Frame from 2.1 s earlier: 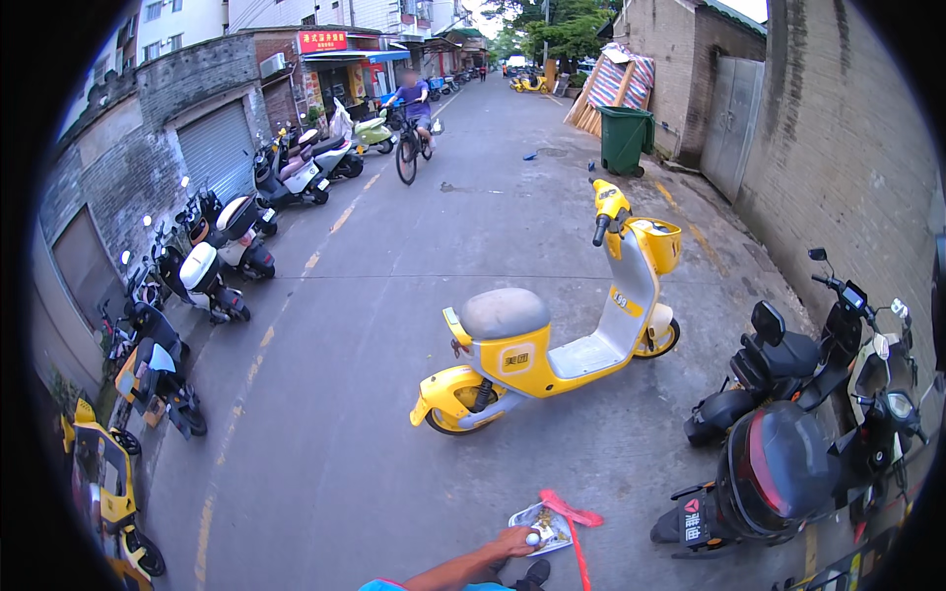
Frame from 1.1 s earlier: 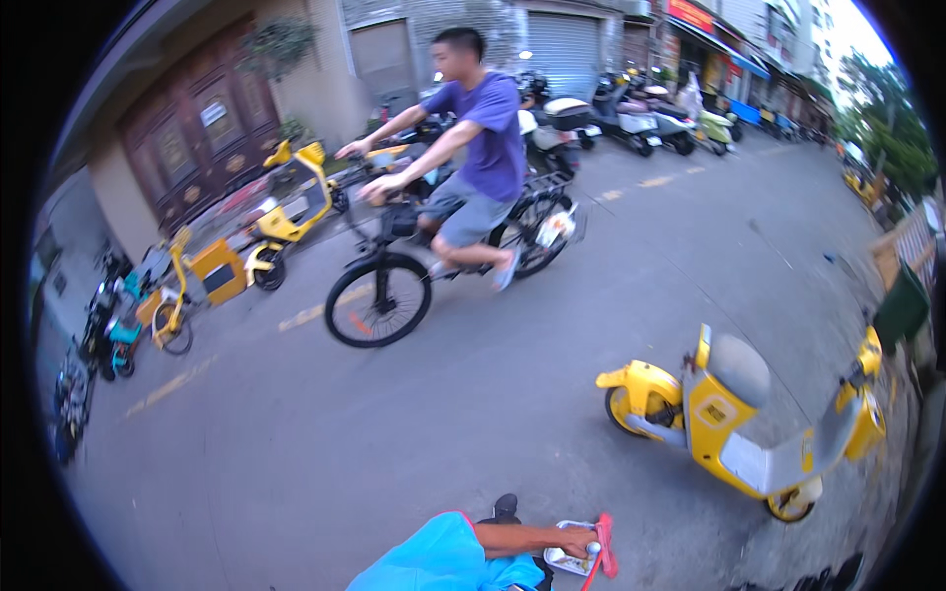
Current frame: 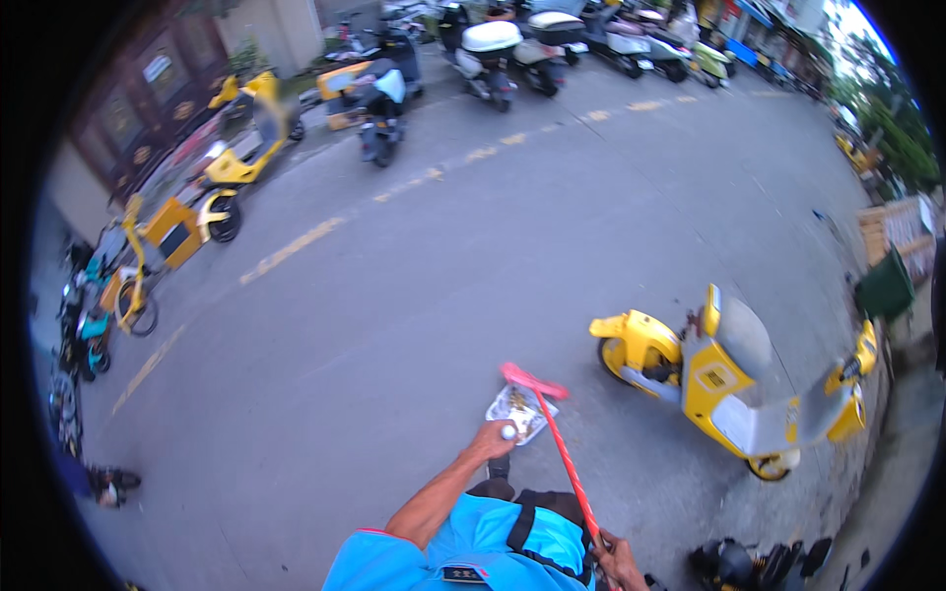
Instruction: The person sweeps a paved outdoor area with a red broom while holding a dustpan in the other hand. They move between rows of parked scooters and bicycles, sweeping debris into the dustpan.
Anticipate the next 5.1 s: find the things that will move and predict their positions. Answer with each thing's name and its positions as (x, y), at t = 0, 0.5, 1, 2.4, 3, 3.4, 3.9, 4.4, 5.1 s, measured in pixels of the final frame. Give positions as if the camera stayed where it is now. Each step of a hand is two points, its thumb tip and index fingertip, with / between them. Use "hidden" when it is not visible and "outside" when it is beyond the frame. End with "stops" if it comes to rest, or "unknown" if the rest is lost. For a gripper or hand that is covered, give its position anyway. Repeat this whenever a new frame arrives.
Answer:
red broom: (563, 451) (587, 435) (600, 383) (545, 297) (616, 301) (648, 220) (611, 213) (608, 271) (624, 278)
white long-handled dustpan: (520, 414) (533, 405) (550, 374) (505, 289) (573, 273) (560, 272) (554, 283) (559, 262) (575, 254)
left hand: (520, 436)/(515, 435) (526, 438)/(523, 436) (547, 401)/(539, 403) (553, 320)/(548, 319) (565, 290)/(558, 291) (580, 278)/(578, 276) (585, 287)/(581, 282) (585, 281)/(580, 280) (578, 276)/(572, 277)
right hand: (593, 550)/(599, 530) (613, 515)/(611, 501) (647, 469)/(646, 454) (601, 368)/(599, 359) (643, 354)/(640, 350) (633, 284)/(629, 279) (616, 267)/(608, 263) (668, 322)/(660, 319) (674, 324)/(669, 323)

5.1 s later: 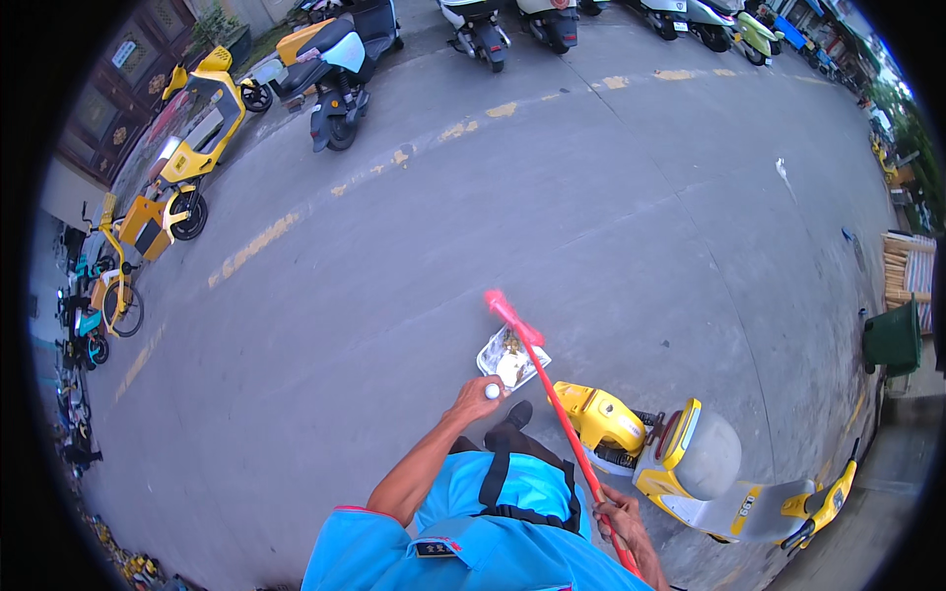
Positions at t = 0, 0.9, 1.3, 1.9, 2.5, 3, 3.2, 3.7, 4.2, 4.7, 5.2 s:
red broom: (562, 417) (597, 357) (611, 343) (659, 340) (705, 338) (691, 291) (705, 289) (712, 273) (689, 285) (689, 289) (729, 306)
white long-handled dustpan: (511, 359) (558, 306) (571, 280) (615, 267) (646, 267) (661, 252) (675, 240) (676, 240) (679, 229) (681, 225) (673, 223)
left hand: (508, 394)/(501, 392) (552, 340)/(547, 338) (567, 314)/(563, 310) (592, 283)/(584, 281) (625, 274)/(616, 271) (640, 262)/(632, 258) (656, 249)/(647, 247) (654, 238)/(648, 235) (664, 239)/(657, 237) (663, 240)/(657, 238) (666, 247)/(661, 245)
right hand: (595, 508)/(600, 484) (595, 464)/(604, 447) (586, 412)/(594, 402) (635, 387)/(643, 383) (678, 365)/(676, 368) (672, 358)/(669, 360) (688, 314)/(688, 312) (694, 292)/(693, 295) (670, 326)/(671, 328) (677, 323)/(677, 325) (715, 345)/(717, 349)

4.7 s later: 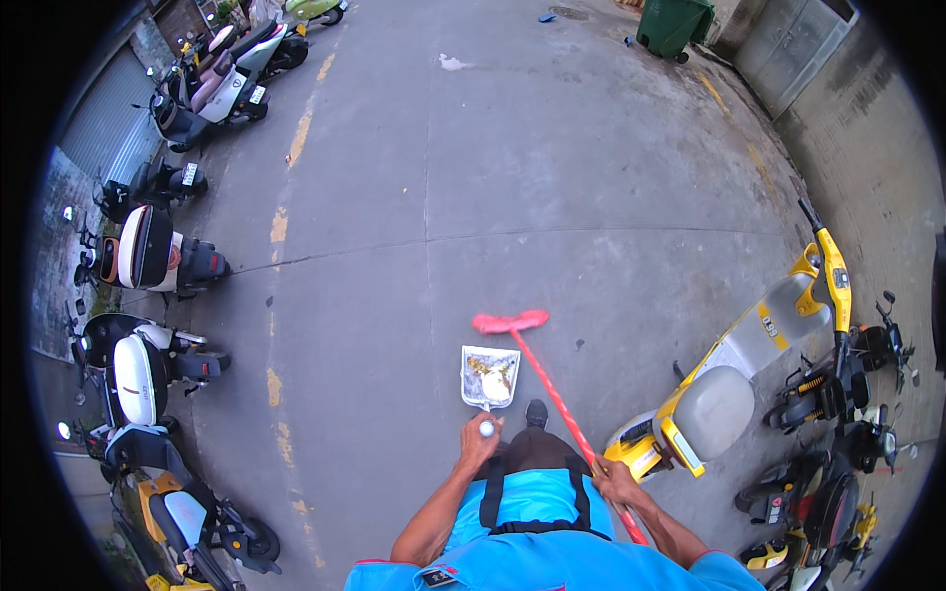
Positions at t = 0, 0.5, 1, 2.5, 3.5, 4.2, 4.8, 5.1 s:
red broom: (566, 417) (602, 350) (560, 373) (296, 408) (254, 363) (254, 391) (250, 399) (242, 404)
white long-handled dustpan: (489, 377) (482, 383) (472, 395) (300, 468) (259, 444) (245, 452) (242, 469) (241, 471)
left hand: (501, 421)/(495, 423) (508, 416)/(503, 416) (511, 415)/(506, 409) (313, 468)/(318, 473) (272, 449)/(278, 454) (255, 452)/(259, 456) (250, 462)/(254, 465) (252, 462)/(255, 466)
right hand: (597, 476)/(596, 459) (635, 412)/(636, 393) (612, 421)/(606, 418) (330, 387)/(325, 383) (275, 351)/(273, 349) (274, 362)/(275, 358) (268, 375)/(267, 372) (252, 369)/(252, 364)

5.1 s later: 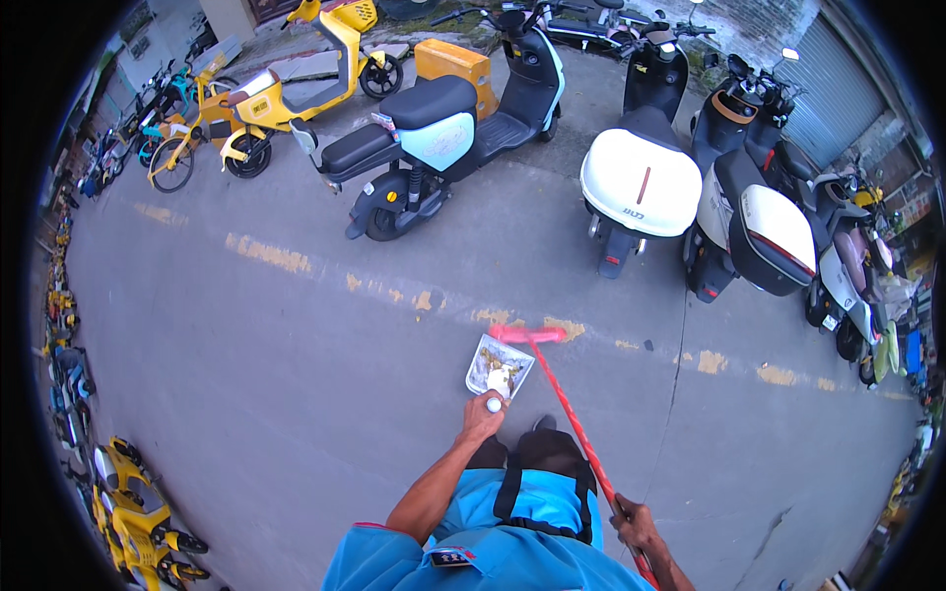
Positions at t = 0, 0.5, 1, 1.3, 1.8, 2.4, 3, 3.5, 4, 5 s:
red broom: (582, 440) (571, 317) (593, 419) (607, 420) (682, 354) (666, 337) (642, 384) (618, 351) (602, 412) (552, 386)
white long-handled dustpan: (498, 369) (507, 363) (508, 360) (516, 360) (556, 346) (555, 340) (541, 344) (534, 345) (524, 350) (483, 367)
left hand: (508, 404)/(502, 403) (508, 402)/(504, 401) (511, 404)/(508, 402) (516, 403)/(511, 402) (538, 380)/(530, 378) (526, 386)/(523, 385) (527, 392)/(523, 391) (532, 386)/(524, 387) (540, 387)/(532, 386) (493, 394)/(488, 393)
right hand: (615, 519)/(618, 495) (584, 357)/(583, 348) (634, 480)/(630, 460) (630, 492)/(633, 472) (675, 386)/(673, 384) (658, 365)/(660, 367) (651, 438)/(652, 426) (620, 395)/(619, 387) (642, 473)/(636, 460) (615, 441)/(607, 424)

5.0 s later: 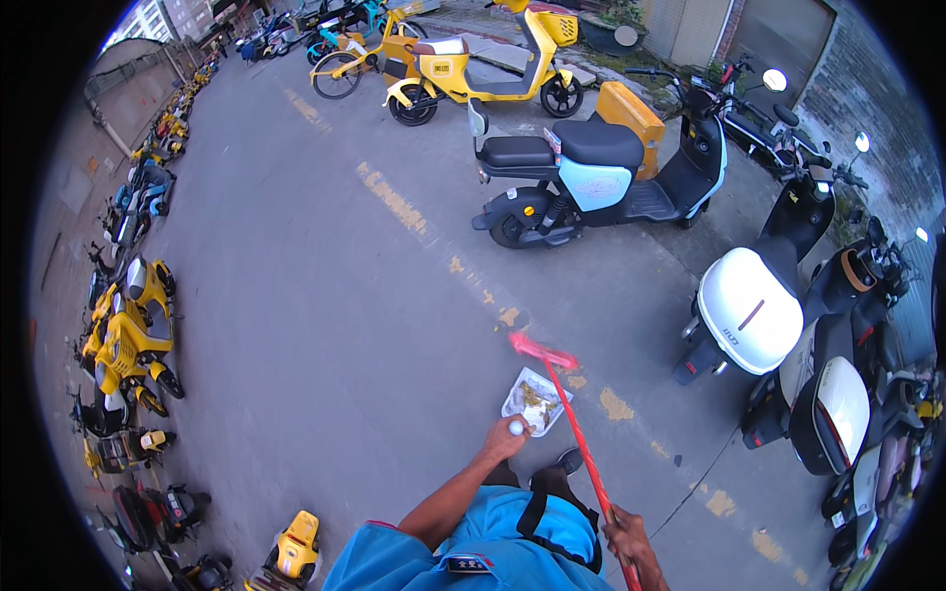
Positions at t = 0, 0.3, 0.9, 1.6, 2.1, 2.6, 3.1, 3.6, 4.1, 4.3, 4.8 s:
red broom: (584, 451) (561, 398) (549, 446) (579, 436) (657, 352) (683, 307) (649, 340) (620, 361) (641, 316) (653, 291) (611, 334)
white long-handled dustpan: (535, 402) (494, 393) (473, 386) (500, 363) (558, 320) (580, 299) (572, 298) (562, 300) (565, 305) (562, 305) (552, 312)
left hand: (529, 429)/(526, 427) (489, 420)/(484, 419) (469, 415)/(464, 413) (485, 399)/(481, 397) (534, 354)/(529, 353) (552, 337)/(550, 333) (560, 334)/(556, 332) (562, 334)/(559, 334) (560, 338)/(557, 337) (563, 335)/(557, 335) (569, 335)/(565, 327)
right hand: (606, 526)/(608, 508) (574, 445)/(577, 425) (592, 516)/(594, 494) (601, 493)/(602, 472) (656, 397)/(655, 393) (673, 328)/(671, 329) (647, 383)/(647, 383) (636, 419)/(637, 410) (638, 350)/(640, 344) (648, 322)/(648, 324) (637, 426)/(636, 416)

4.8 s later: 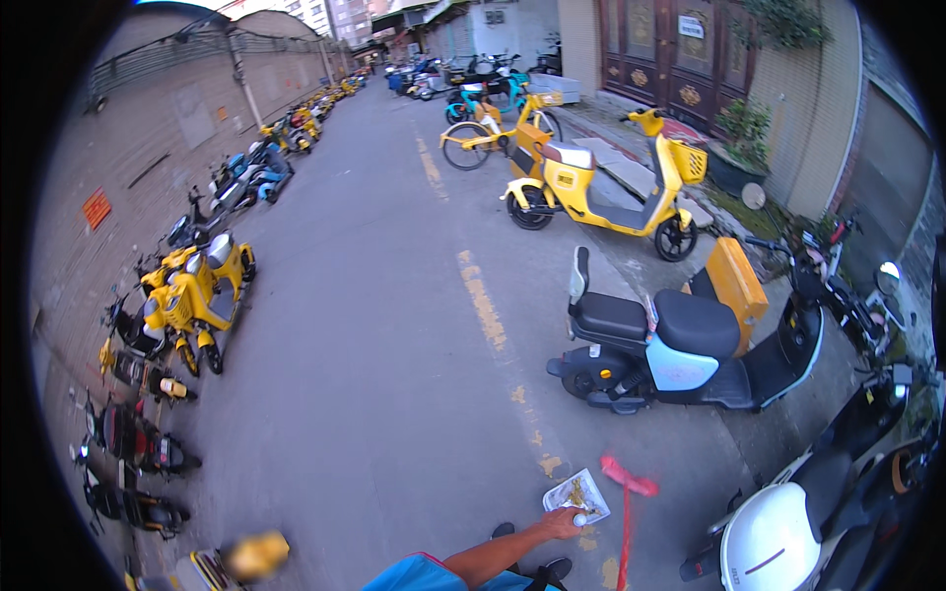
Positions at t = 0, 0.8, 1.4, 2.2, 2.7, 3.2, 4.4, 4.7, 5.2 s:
red broom: (627, 532) (586, 545) (604, 542) (583, 557) (588, 551) (582, 590) (566, 547) (530, 537) (519, 484)
white long-handled dustpan: (576, 499) (530, 519) (525, 506) (516, 505) (517, 505) (536, 511) (504, 501) (487, 492) (442, 452)
left hand: (583, 527)/(584, 515) (522, 540)/(521, 537) (508, 537)/(505, 535) (506, 542)/(504, 540) (511, 540)/(508, 538) (501, 542)/(497, 539) (508, 539)/(504, 536) (493, 527)/(490, 524) (444, 484)/(442, 483)
right hand: outside outside outside/(612, 586) outside outside outside outside outside (549, 567)/(563, 547)

